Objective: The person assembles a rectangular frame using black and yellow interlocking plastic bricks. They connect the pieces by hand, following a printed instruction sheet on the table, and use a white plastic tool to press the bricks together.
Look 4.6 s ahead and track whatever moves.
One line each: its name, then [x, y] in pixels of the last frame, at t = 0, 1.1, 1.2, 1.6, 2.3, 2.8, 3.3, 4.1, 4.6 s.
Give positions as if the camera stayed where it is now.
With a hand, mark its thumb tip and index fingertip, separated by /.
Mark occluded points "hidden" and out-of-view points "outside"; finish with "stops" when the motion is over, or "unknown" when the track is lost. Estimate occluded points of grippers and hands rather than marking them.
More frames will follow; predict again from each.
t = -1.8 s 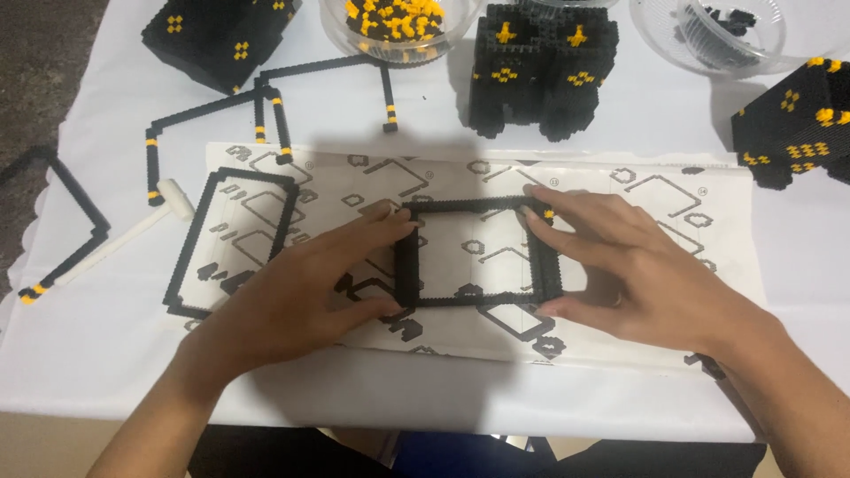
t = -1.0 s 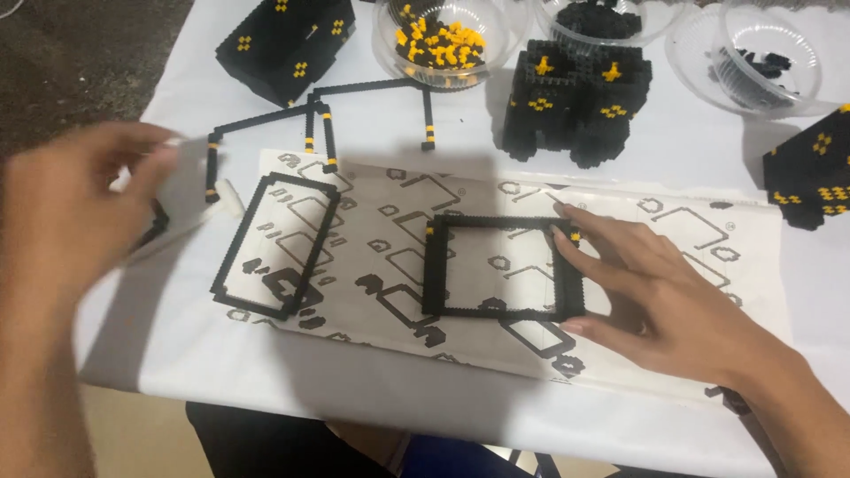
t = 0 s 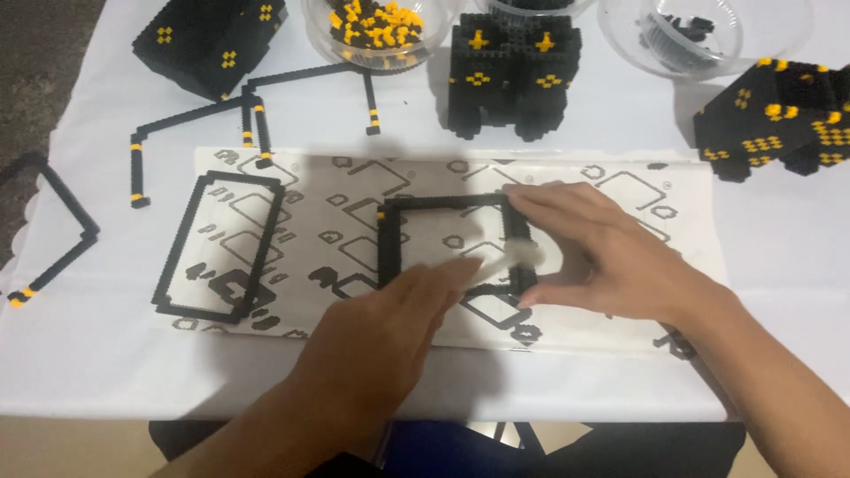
small white plastic mallet: [494, 262] [509, 282] [519, 268] [509, 253] [520, 240] [505, 254] [501, 249] [493, 210] [499, 183]
left hand: [432, 315]/[465, 265] [432, 331]/[494, 272] [432, 328]/[491, 272] [447, 299]/[499, 249] [448, 283]/[499, 240] [452, 282]/[496, 248] [446, 276]/[491, 241] [435, 234]/[473, 209] [440, 223]/[483, 184]
right hand: [523, 308]/[507, 194] [532, 315]/[510, 189] [531, 315]/[515, 171] [528, 314]/[522, 158] [527, 312]/[519, 161] [526, 313]/[519, 163] [527, 314]/[518, 163] [527, 311]/[516, 169] [527, 311]/[519, 170]

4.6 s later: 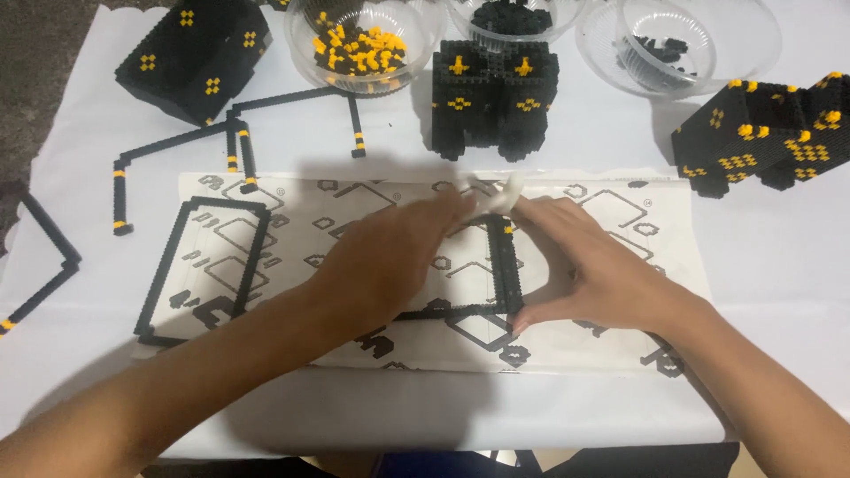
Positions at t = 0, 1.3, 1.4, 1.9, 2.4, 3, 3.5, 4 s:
small white plastic mallet: [483, 206] [442, 201] [437, 208] [417, 214] [393, 198] [374, 214] [363, 218] [351, 219]
left hand: [426, 246]/[469, 206] [373, 233]/[414, 214] [382, 231]/[418, 210] [377, 226]/[400, 214] [338, 226]/[368, 211] [335, 236]/[352, 224] [319, 236]/[344, 226] [317, 240]/[333, 239]
right hand: [515, 332]/[503, 192] [517, 331]/[519, 170] [517, 333]/[519, 171] [516, 329]/[515, 171] stops

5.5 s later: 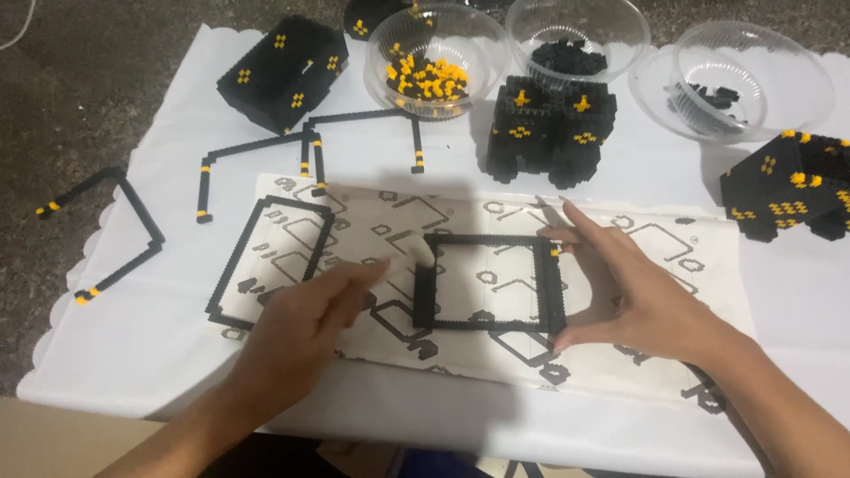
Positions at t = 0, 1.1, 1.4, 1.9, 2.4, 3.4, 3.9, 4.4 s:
small white plastic mallet: [401, 263] [399, 314] [393, 316] [406, 280] [415, 283] [390, 326] [408, 327] [399, 316]
left hand: [364, 288]/[390, 268] [353, 347]/[384, 313] [353, 354]/[384, 320] [426, 316]/[398, 282] [421, 303]/[396, 277] [363, 357]/[377, 330] [370, 363]/[386, 332] [366, 348]/[381, 324]
right hand: [558, 346]/[568, 195] [560, 348]/[566, 196] [560, 347]/[566, 196] [559, 348]/[566, 198] [552, 354]/[549, 209] [452, 365]/[450, 332] [461, 365]/[440, 308] [460, 369]/[437, 272]

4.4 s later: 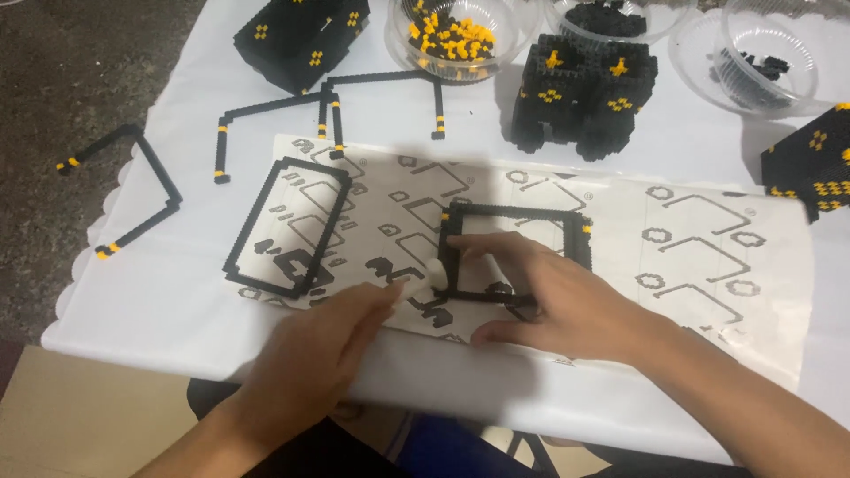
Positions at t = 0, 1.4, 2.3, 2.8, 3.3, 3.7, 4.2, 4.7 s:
black brick frame with yellow accents: [514, 255] [516, 257] [517, 255] [518, 258] [524, 260] [542, 202] [557, 176] [548, 197]
small white plastic mallet: [416, 284] [427, 218] [428, 213] [427, 188] [437, 217] [498, 115] [514, 84] [477, 106]
left hand: [382, 314]/[397, 292] [407, 249]/[405, 255] [399, 228]/[404, 222] [398, 223]/[407, 216] [407, 228]/[416, 222] [498, 173]/[491, 133] [524, 174]/[525, 117] [488, 135]/[488, 139]
right hand: [475, 340]/[456, 243] [542, 213]/[520, 196] [538, 212]/[525, 194] [535, 215]/[524, 193] [532, 217]/[527, 197] [594, 176]/[596, 149] [618, 155]/[624, 129] [641, 206]/[620, 117]

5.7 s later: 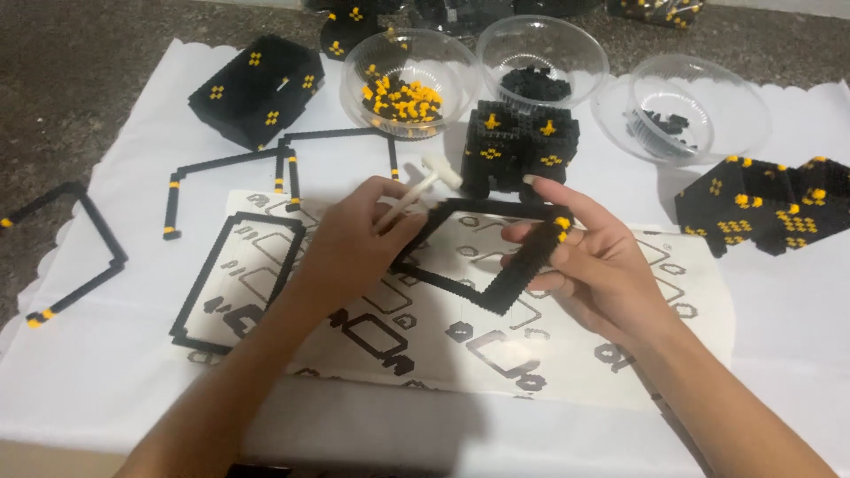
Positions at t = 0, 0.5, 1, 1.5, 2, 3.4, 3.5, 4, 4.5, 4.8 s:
black brick frame with yellow accents: [483, 251] [436, 285] [431, 289] [437, 289] [436, 291] [448, 290] [449, 291] [468, 273] [501, 283] [525, 296]
small white plastic mallet: [414, 194] [402, 249] [446, 303] [455, 333] [464, 330] [509, 254] [512, 246] [505, 238] [502, 226] [534, 224]
left hand: [420, 216]/[411, 208] [380, 273]/[377, 251] [423, 319]/[428, 299] [428, 360]/[442, 315] [414, 383]/[446, 324] [446, 279]/[508, 239] [447, 285]/[504, 239] [454, 269]/[494, 225] [482, 265]/[497, 227] [511, 263]/[534, 226]
right hand: [552, 252]/[535, 189] [496, 291]/[473, 254] [509, 293]/[494, 247] [500, 347]/[484, 276] [512, 360]/[485, 273] [510, 345]/[541, 195] [510, 346]/[541, 195] [512, 338]/[570, 193] [535, 318]/[589, 191] [563, 305]/[600, 185]

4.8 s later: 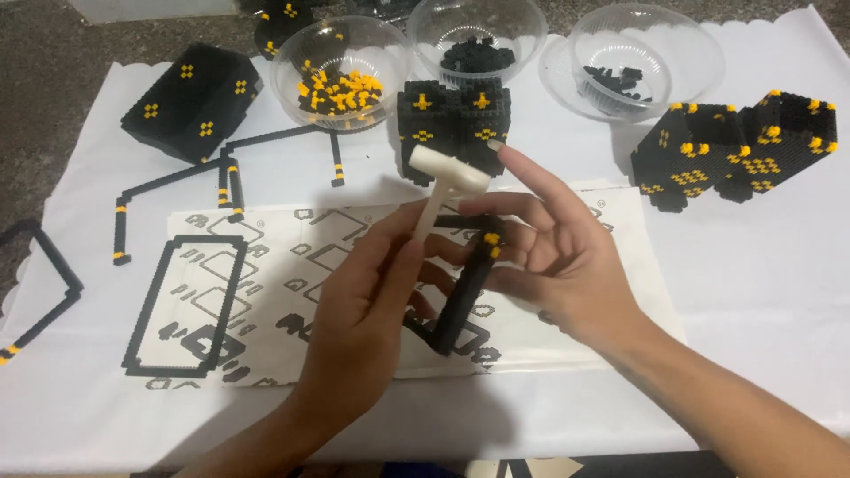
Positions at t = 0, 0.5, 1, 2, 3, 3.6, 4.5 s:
small white plastic mallet: [434, 202] [404, 191] [463, 205] [405, 213] [345, 285] [347, 291] [487, 245]
left hand: [412, 245]/[440, 204] [383, 227]/[405, 193] [431, 228]/[456, 199] [360, 238]/[398, 192] [290, 316]/[329, 269] [292, 340]/[338, 281] [438, 283]/[472, 243]
right hand: [484, 281]/[505, 154] [508, 210]/[484, 189] [500, 226]/[489, 216] [497, 248]/[484, 213] [499, 250]/[489, 217] [495, 249]/[484, 218] [508, 234]/[489, 219]

